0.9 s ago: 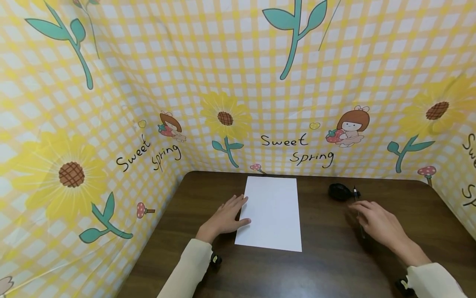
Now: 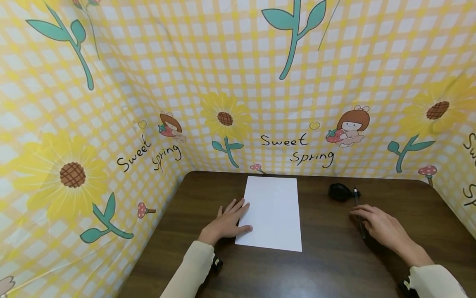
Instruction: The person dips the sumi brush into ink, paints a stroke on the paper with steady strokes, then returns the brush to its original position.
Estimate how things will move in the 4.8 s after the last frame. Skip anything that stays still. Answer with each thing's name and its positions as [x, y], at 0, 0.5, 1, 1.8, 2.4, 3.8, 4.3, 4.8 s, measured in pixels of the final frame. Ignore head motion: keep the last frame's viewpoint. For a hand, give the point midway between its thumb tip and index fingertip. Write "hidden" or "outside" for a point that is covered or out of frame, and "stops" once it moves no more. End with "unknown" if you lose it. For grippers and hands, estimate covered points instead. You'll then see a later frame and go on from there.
thin sumi ink brush: [359, 214] [359, 214] [357, 215] [354, 213] [353, 205] [357, 194] [354, 189] [357, 185]
right hand: [346, 217] [346, 219] [345, 221] [342, 218] [342, 210] [344, 194] [341, 187] [344, 185]

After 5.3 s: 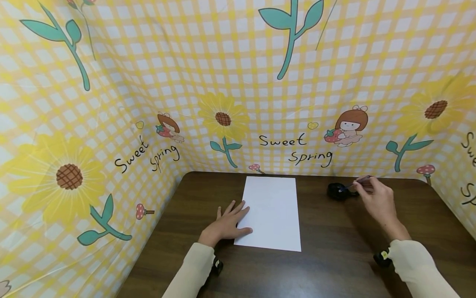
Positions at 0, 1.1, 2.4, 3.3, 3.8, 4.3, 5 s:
thin sumi ink brush: [356, 183] [358, 182] [356, 182] [357, 180] [357, 182] [362, 181] [368, 182]
right hand: [346, 182] [350, 180] [346, 182] [347, 180] [347, 182] [352, 179] [360, 180]

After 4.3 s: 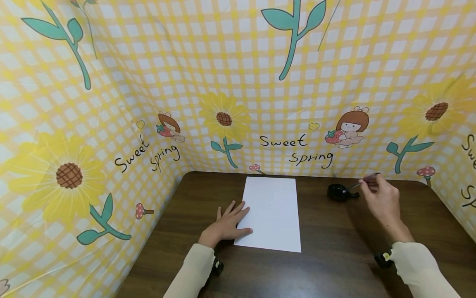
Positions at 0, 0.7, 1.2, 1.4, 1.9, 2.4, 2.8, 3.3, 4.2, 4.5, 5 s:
thin sumi ink brush: [363, 182] [369, 183] [371, 183] [371, 184] [372, 184] [372, 183] [369, 184] [370, 185] [375, 186] [377, 186] [379, 184]
right hand: [353, 180] [360, 181] [362, 181] [363, 181] [364, 181] [364, 179] [361, 181] [363, 181] [367, 182] [370, 182] [373, 180]

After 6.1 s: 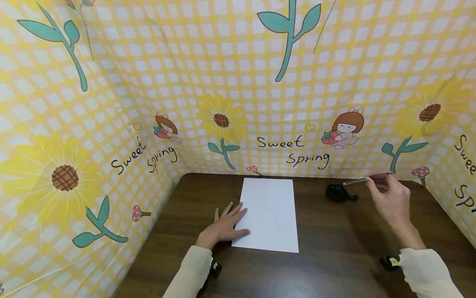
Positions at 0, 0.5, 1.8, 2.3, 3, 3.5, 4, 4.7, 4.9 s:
thin sumi ink brush: [367, 179] [360, 178] [341, 174] [337, 174] [326, 175] [317, 175] [306, 177] [294, 180] [292, 181]
right hand: [358, 176] [352, 175] [331, 172] [327, 172] [317, 171] [309, 172] [298, 175] [286, 177] [284, 178]

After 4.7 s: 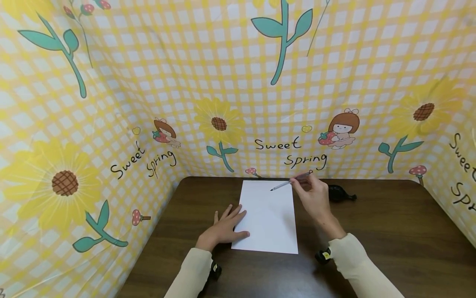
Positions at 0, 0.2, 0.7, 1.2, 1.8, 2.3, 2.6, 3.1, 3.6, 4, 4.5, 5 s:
thin sumi ink brush: [292, 181] [290, 182] [284, 184] [276, 187] [270, 189] [266, 192] [265, 193] [262, 195] [261, 197] [260, 199] stops
right hand: [284, 178] [282, 179] [276, 181] [268, 183] [262, 186] [258, 189] [257, 190] [255, 192] [253, 194] stops

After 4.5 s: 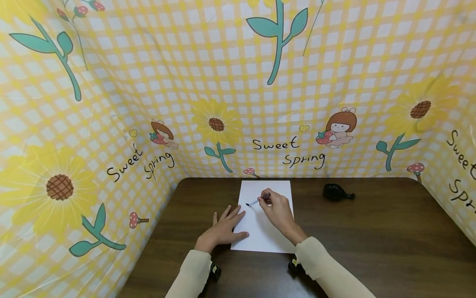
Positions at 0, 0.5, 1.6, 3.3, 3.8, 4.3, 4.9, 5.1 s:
thin sumi ink brush: [259, 200] [262, 200] [271, 200] [288, 199] [292, 198] stops
right hand: [251, 197] [254, 197] [263, 196] [280, 196] [284, 195] stops

